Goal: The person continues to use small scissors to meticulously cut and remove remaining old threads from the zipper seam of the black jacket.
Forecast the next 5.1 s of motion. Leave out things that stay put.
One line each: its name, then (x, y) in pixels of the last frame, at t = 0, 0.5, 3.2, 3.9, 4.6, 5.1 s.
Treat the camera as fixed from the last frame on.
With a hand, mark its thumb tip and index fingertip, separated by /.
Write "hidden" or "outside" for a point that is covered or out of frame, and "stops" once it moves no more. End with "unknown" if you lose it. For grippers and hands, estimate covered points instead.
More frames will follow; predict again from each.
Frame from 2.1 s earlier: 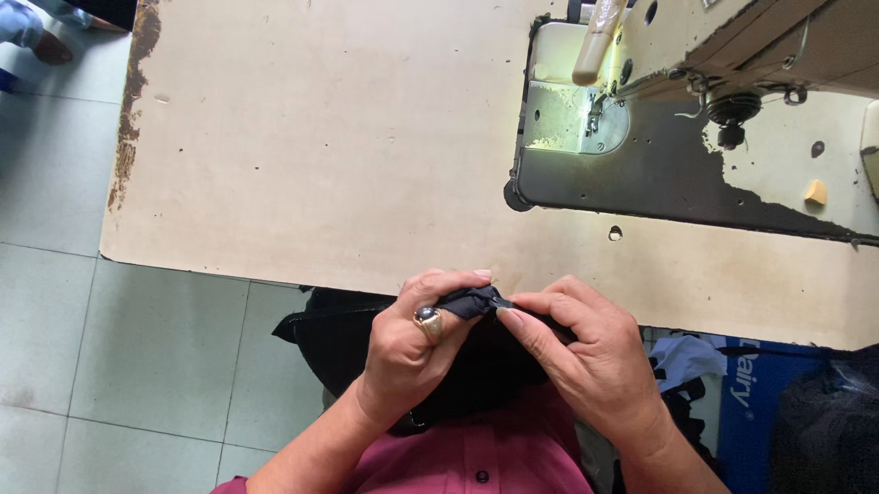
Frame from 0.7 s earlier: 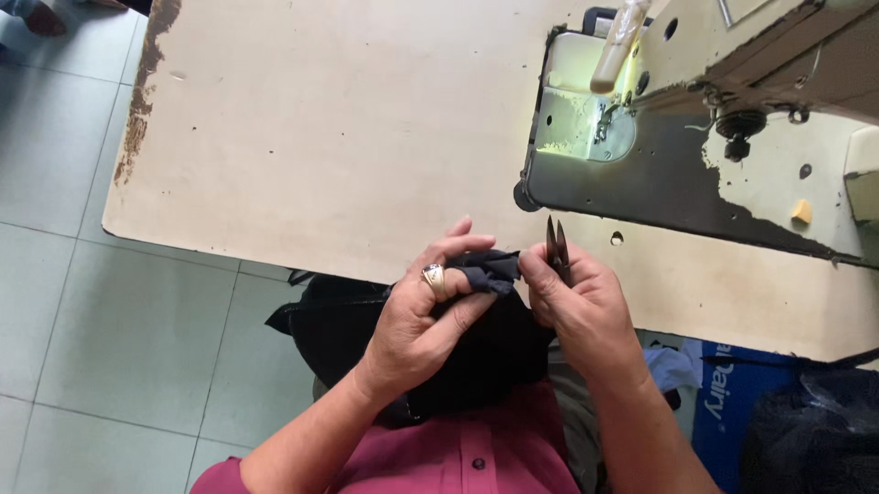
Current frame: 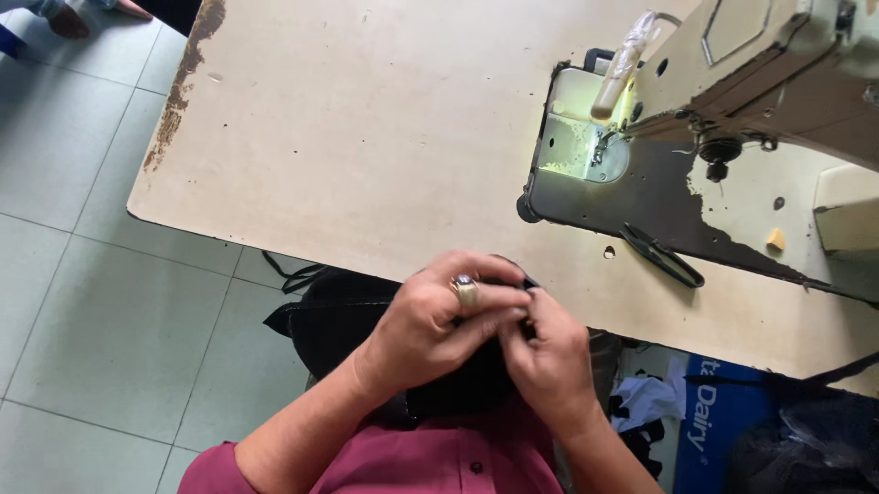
black jacket: (412, 350) (507, 390) (388, 132) (376, 102) (362, 154) (378, 131)
left hand: (511, 316)/(528, 305) (492, 299)/(521, 275) outside unknown
right hand: (507, 315)/(509, 322) (693, 362)/(673, 327) (558, 269)/(547, 268) (523, 245)/(519, 232) (528, 260)/(527, 241) (465, 329)/(449, 332)

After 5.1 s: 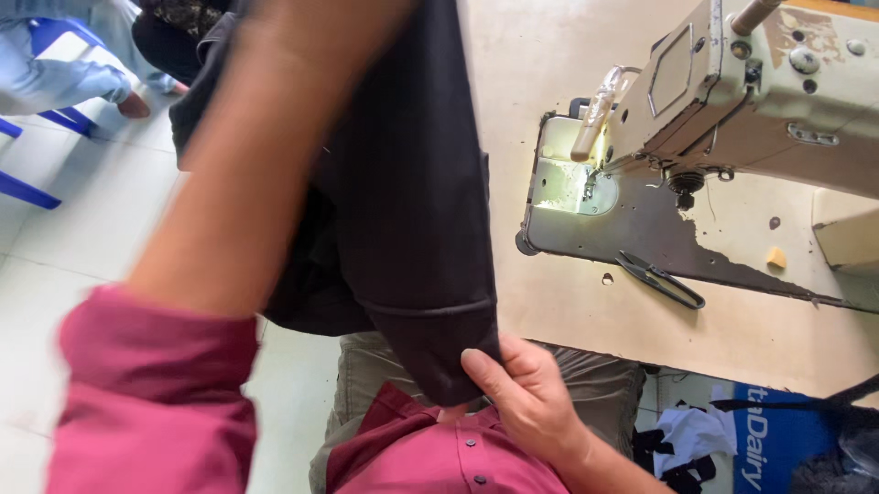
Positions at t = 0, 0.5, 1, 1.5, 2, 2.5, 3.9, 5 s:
black jacket: (385, 192) (368, 189) (366, 180) (344, 185) (304, 154) (360, 163) (426, 136) (425, 171)
left hand: (500, 52)/(509, 54) (523, 151)/(534, 133) (500, 310)/(508, 269) (494, 297)/(495, 282) (142, 173)/(125, 168) (227, 144)/(247, 169) (343, 184)/(380, 154) (277, 155)/(268, 155)
right hand: (470, 360)/(457, 364) (487, 375)/(488, 394) (530, 241)/(529, 229) (529, 276)/(539, 271) (431, 266)/(463, 204) (423, 305)/(454, 226) (550, 276)/(563, 239) (630, 252)/(659, 293)

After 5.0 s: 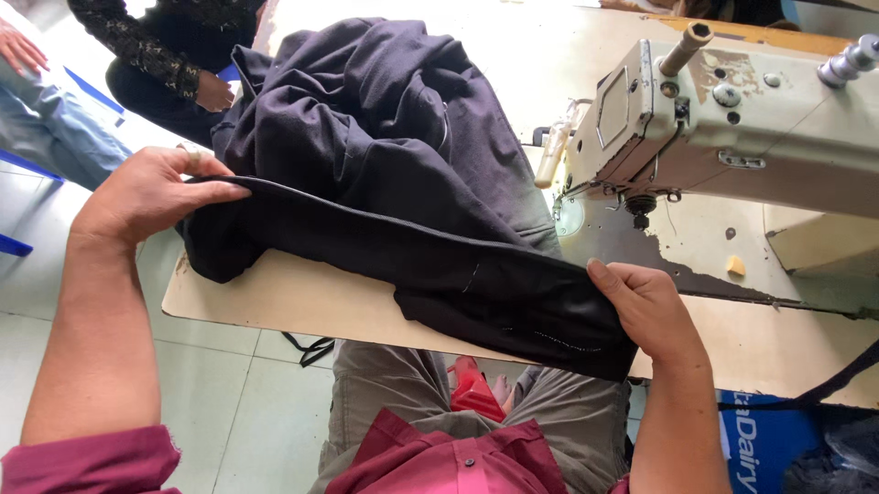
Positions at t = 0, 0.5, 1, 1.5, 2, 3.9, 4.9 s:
black jacket: (391, 206) (339, 253) (347, 156) (379, 199) (402, 200) (399, 241) (386, 223)
left hand: (247, 198)/(239, 198) (67, 431)/(73, 404) (342, 338)/(345, 316) (352, 287)/(349, 279) (393, 206)/(385, 200) unknown
right hand: (590, 271)/(620, 309) (442, 372)/(429, 351) unknown

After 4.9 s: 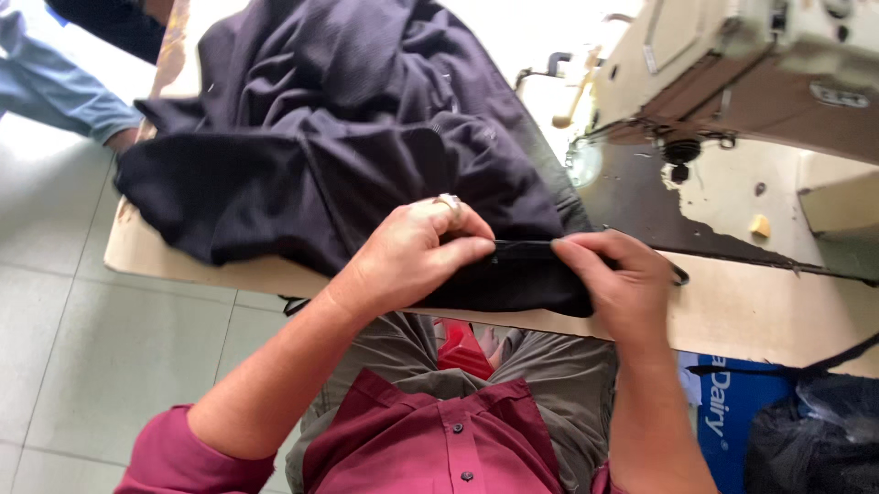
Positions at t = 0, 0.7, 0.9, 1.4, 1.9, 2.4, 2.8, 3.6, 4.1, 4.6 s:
black jacket: (371, 158) (369, 144) (360, 139) (355, 136) (352, 141) (350, 138) (349, 137) (345, 141) (351, 135) (348, 133)
small black thread scissors: (677, 273) (651, 266) (561, 256) (570, 249) (547, 253) (530, 264) (525, 260) (524, 261) (513, 254) (537, 259)
left hand: (488, 251)/(491, 236) (482, 236)/(485, 229) (477, 237)/(480, 225) (486, 256)/(485, 246) (474, 245)/(483, 246) (475, 246)/(483, 248) (476, 249)/(483, 253) (474, 246)/(485, 244) stops
right hand: (559, 250)/(567, 243) (641, 264)/(638, 241) (513, 261)/(525, 221) (525, 246)/(522, 239) (507, 254)/(521, 225) (504, 274)/(508, 239) (500, 268)/(500, 239) (496, 259)/(499, 243) (497, 257)/(494, 243) (492, 273)/(487, 238)

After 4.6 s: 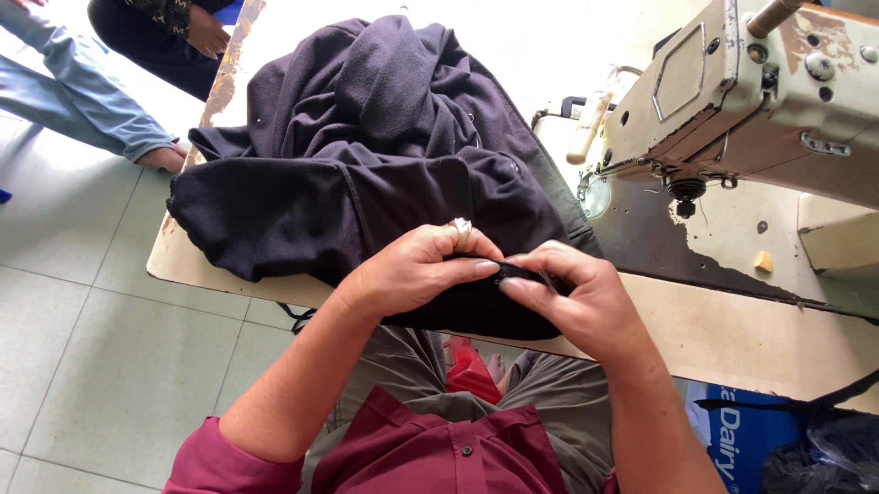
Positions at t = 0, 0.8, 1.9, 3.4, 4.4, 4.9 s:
small black thread scissors: (552, 283) (533, 307) (558, 285) (551, 297) (541, 297) (540, 273)
left hand: (496, 272)/(504, 269) (479, 295)/(474, 307) (483, 293)/(492, 291) (491, 296)/(492, 296) (476, 276)/(483, 275) (466, 283)/(474, 295)
right hand: (509, 295)/(505, 262) (503, 302)/(491, 284) (520, 288)/(507, 285) (526, 299)/(527, 252) (502, 276)/(493, 271) (496, 269)/(493, 259)

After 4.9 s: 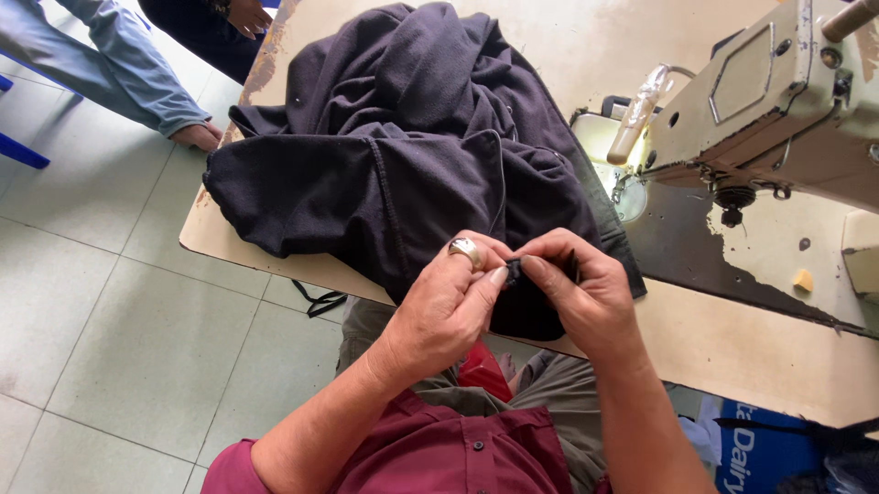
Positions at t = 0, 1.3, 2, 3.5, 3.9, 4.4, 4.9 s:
small black thread scissors: (571, 270) (561, 286) (556, 267) (569, 263) (568, 337) (559, 329) (553, 320)
left hand: (496, 275)/(502, 287) (524, 286)/(523, 287) (506, 277)/(501, 280) (505, 277)/(509, 288) (515, 283)/(512, 289) (515, 291)/(512, 297) (519, 295)/(515, 298)
right hand: (525, 263)/(523, 253) (558, 274)/(547, 265) (537, 286)/(532, 232) (523, 267)/(529, 258) (572, 310)/(527, 327) (552, 294)/(518, 324) (546, 288)/(526, 326)

